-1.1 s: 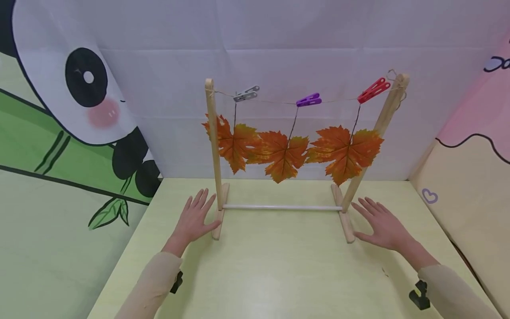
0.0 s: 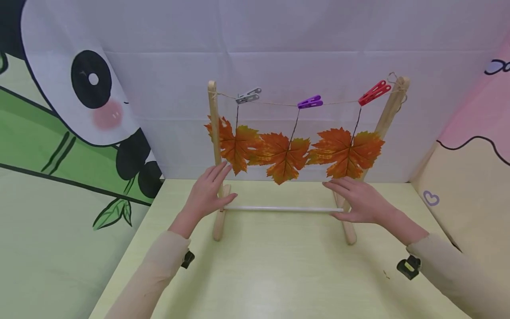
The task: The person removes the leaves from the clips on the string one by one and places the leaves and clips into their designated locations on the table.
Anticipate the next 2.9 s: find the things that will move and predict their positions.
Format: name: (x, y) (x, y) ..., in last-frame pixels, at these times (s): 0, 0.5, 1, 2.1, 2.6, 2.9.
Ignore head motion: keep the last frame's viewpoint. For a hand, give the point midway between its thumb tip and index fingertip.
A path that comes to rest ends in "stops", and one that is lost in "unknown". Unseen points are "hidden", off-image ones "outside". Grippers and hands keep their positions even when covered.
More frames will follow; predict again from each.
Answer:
left hand: (227, 180) (234, 163) (237, 142) (232, 117) stops
right hand: (319, 199) (311, 187) (306, 182) (289, 161) (264, 131) (258, 109)

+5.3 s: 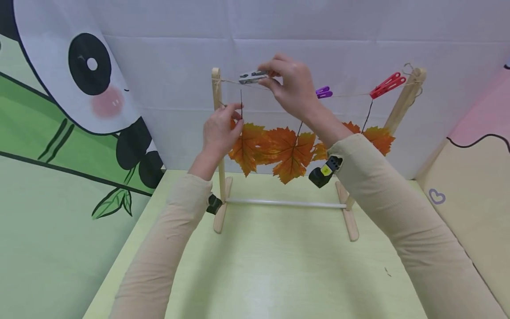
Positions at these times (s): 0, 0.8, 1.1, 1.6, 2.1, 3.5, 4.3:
orange maple leaf: (246, 146) (249, 159) (249, 163) (245, 172) (241, 183) (209, 205) (195, 220)
gray clothespin: (253, 77) (262, 86) (270, 92) (287, 110) (300, 122) (337, 175) (341, 199)
left hand: (236, 112) (238, 127) (238, 132) (230, 143) (227, 154) (199, 177) (191, 186)
right hand: (250, 78) (259, 86) (267, 93) (286, 111) (299, 123) (335, 177) (339, 200)

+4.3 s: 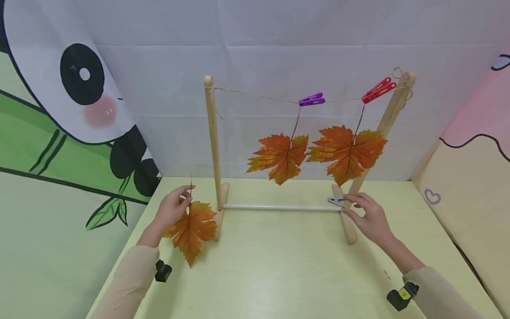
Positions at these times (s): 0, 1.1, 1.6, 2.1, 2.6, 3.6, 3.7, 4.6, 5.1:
orange maple leaf: (191, 228) (182, 248) (187, 257) stops
gray clothespin: (337, 202) (341, 218) (343, 230) (343, 240) (343, 242) (341, 249) stops
left hand: (187, 192) (182, 211) (187, 221) (193, 223) (195, 224) stops
right hand: (336, 203) (339, 220) (339, 231) (339, 241) (338, 243) (336, 248) stops

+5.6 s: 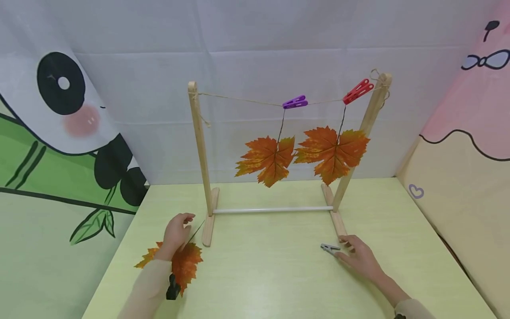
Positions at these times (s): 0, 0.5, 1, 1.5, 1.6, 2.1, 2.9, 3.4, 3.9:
left hand: (186, 220) (197, 207) (208, 198) (220, 189) (221, 187) (223, 164) (237, 136) (253, 129) (262, 123)
right hand: (329, 245) (329, 228) (331, 212) (324, 194) (323, 190) (319, 175) (312, 147) (309, 130) (304, 111)

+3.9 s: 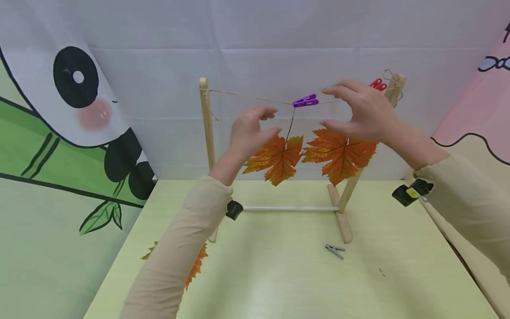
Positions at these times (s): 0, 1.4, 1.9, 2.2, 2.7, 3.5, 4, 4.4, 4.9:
orange maple leaf: (278, 159) (283, 160) (283, 164) (283, 165) (283, 165) (283, 167) (279, 171) (272, 174) (263, 182)
purple clothespin: (305, 101) (305, 101) (305, 101) (305, 101) (305, 104) (305, 106) (310, 85) (305, 97) (307, 108)
left hand: (272, 121) (287, 127) (286, 131) (285, 133) (285, 134) (284, 137) (281, 141) (274, 144) (264, 151)
right hand: (315, 110) (312, 100) (311, 97) (310, 100) (306, 105) (303, 106) (307, 88) (304, 99) (305, 110)

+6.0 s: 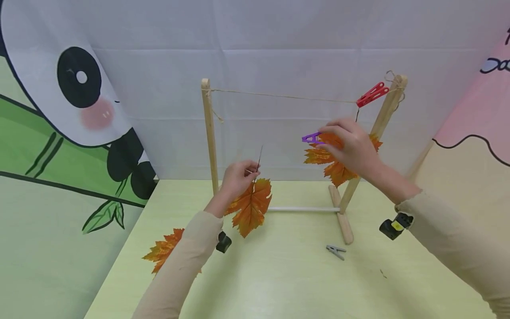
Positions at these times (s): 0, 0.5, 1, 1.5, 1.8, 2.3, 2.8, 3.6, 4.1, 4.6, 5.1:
orange maple leaf: (250, 205) (246, 216) (242, 227) (240, 237) (238, 245) (235, 257) (234, 265) (236, 268) (232, 271) stops
purple clothespin: (313, 138) (316, 157) (318, 176) (321, 189) (322, 197) (322, 209) (320, 217) (323, 229) (329, 232) stops
left hand: (253, 171) (247, 181) (243, 191) (238, 199) (237, 205) (234, 215) (231, 224) (232, 229) (230, 234) stops
right hand: (311, 140) (314, 159) (314, 178) (319, 192) (319, 198) (318, 212) (317, 219) (318, 230) (324, 233) stops

